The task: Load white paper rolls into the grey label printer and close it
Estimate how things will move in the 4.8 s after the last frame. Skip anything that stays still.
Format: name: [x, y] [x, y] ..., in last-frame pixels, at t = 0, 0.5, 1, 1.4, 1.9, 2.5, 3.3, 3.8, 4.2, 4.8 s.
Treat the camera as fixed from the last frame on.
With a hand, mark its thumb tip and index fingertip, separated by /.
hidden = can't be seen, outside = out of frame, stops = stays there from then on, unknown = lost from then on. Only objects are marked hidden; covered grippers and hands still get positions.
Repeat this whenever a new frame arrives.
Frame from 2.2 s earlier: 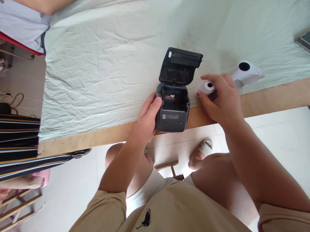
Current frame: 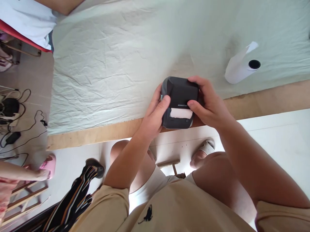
white paper roll with small core: [181, 113] [177, 115] [176, 116] [179, 102] [181, 106] [217, 79] [210, 83] stops
white paper roll with wide black core: [242, 69] [242, 69] [242, 69] [242, 69] [242, 69] [242, 69] [240, 72] [235, 73] [237, 75] [263, 57]
left hand: [170, 89]/[174, 83] [160, 87]/[168, 99] [166, 87]/[167, 101] [162, 84]/[172, 97] [170, 91]/[176, 89] [170, 90]/[169, 86] [172, 89]/[171, 87] stops
right hand: [185, 105]/[184, 83] [184, 109]/[185, 83] [183, 111]/[183, 93] [198, 89]/[193, 89] [189, 106]/[178, 93] [202, 87]/[210, 77] [231, 85]/[236, 65] [226, 85]/[233, 64] [226, 86]/[232, 62] [217, 88]/[260, 40]

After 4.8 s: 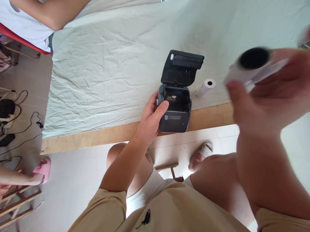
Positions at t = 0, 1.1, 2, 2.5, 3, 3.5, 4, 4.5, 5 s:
white paper roll with wide black core: [249, 68] [169, 107] [173, 122] [172, 120] [172, 112] [175, 109] [250, 67] [243, 75] [236, 77]
left hand: [170, 94]/[169, 89] [162, 93]/[172, 91] [178, 111]/[168, 91] [158, 90]/[168, 94] [157, 88]/[165, 100] [158, 88]/[170, 100] [159, 89]/[170, 96] [156, 88]/[170, 94] [157, 90]/[171, 91]
right hand: [212, 92]/[251, 47] [186, 104]/[176, 100] [183, 106]/[203, 110] [179, 105]/[197, 109] [188, 100]/[201, 99] [178, 109]/[175, 100] [242, 66]/[249, 64] [221, 82]/[235, 69] [204, 91]/[212, 72]

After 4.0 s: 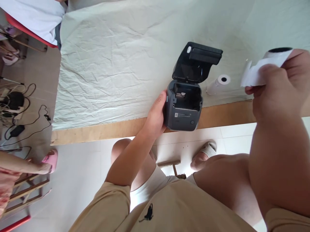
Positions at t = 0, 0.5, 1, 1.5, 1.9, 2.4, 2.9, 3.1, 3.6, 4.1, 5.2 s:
white paper roll with small core: [219, 84] [219, 84] [219, 84] [214, 84] [191, 93] [188, 97] [187, 108] [188, 118] [186, 118] [187, 120] [187, 118]
white paper roll with wide black core: [271, 64] [259, 73] [251, 73] [241, 74] stops
left hand: [170, 85]/[181, 93] [167, 84]/[181, 91] [168, 87]/[182, 88] [171, 87]/[183, 91] [182, 95]/[182, 91] [182, 94]/[183, 91] [193, 112]/[176, 85] [193, 113]/[176, 85] [187, 97]/[182, 94] [184, 97]/[182, 97] [186, 99]/[186, 99]
right hand: [259, 63]/[266, 62] [232, 81]/[250, 68] [215, 89]/[226, 70] [207, 91]/[214, 68] [195, 98]/[192, 93] [197, 99]/[192, 104] [205, 96]/[217, 69] [218, 95]/[217, 72] [188, 106]/[189, 83] [188, 103]/[190, 81] [190, 100]/[191, 83]

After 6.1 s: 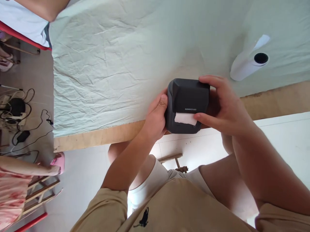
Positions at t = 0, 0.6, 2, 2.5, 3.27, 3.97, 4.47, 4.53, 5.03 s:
white paper roll with small core: [186, 119] [190, 104] [219, 83] stops
white paper roll with wide black core: [248, 65] [248, 65] [250, 69] [253, 71] [266, 71] [188, 106] [191, 118] [191, 120] [190, 117]
left hand: [171, 86]/[179, 88] [170, 87]/[182, 89] [176, 91]/[178, 82] [177, 90]/[179, 84] [177, 91]/[178, 83] [192, 114]/[178, 85] [189, 113]/[176, 86] [190, 114]/[177, 86] [180, 95]/[181, 83]

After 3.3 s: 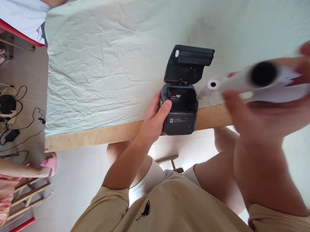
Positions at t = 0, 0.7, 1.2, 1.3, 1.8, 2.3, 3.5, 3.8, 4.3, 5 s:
white paper roll with small core: [209, 88] [209, 88] [209, 88] [209, 88] [209, 88] [209, 88] [209, 88] [209, 88] [222, 84] [178, 106]
white paper roll with wide black core: [252, 79] [181, 109] [184, 120] [184, 122] [183, 119] [179, 118] hidden [245, 77] stops
left hand: [171, 94]/[173, 86] [185, 117]/[173, 88] [183, 116]/[171, 89] [184, 116]/[173, 89] [173, 98]/[176, 86] [158, 88]/[171, 100] [157, 90]/[173, 92] [157, 89]/[172, 92] [158, 91]/[172, 92] [169, 101]/[169, 88]
right hand: [210, 95]/[239, 65] [191, 110]/[194, 116] [201, 105]/[215, 112] [196, 107]/[217, 115] [186, 110]/[207, 116] [189, 115]/[208, 115] unknown

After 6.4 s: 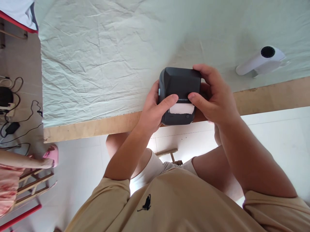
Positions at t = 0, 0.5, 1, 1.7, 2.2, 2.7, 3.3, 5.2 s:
white paper roll with small core: [182, 108] [182, 109] [183, 109] [184, 110] [184, 111] [183, 111] [184, 92] [213, 74]
left hand: [180, 84]/[175, 82] [181, 85]/[175, 81] [179, 86]/[176, 82] [177, 87]/[177, 80] [176, 87]/[177, 79] [153, 77]/[173, 87] [156, 76]/[172, 87] [143, 71]/[178, 81]
right hand: [185, 98]/[187, 71] [185, 98]/[188, 69] [187, 98]/[190, 69] [185, 98]/[189, 70] [187, 98]/[189, 71] [190, 98]/[190, 70] [210, 77]/[219, 73] [237, 73]/[265, 42]

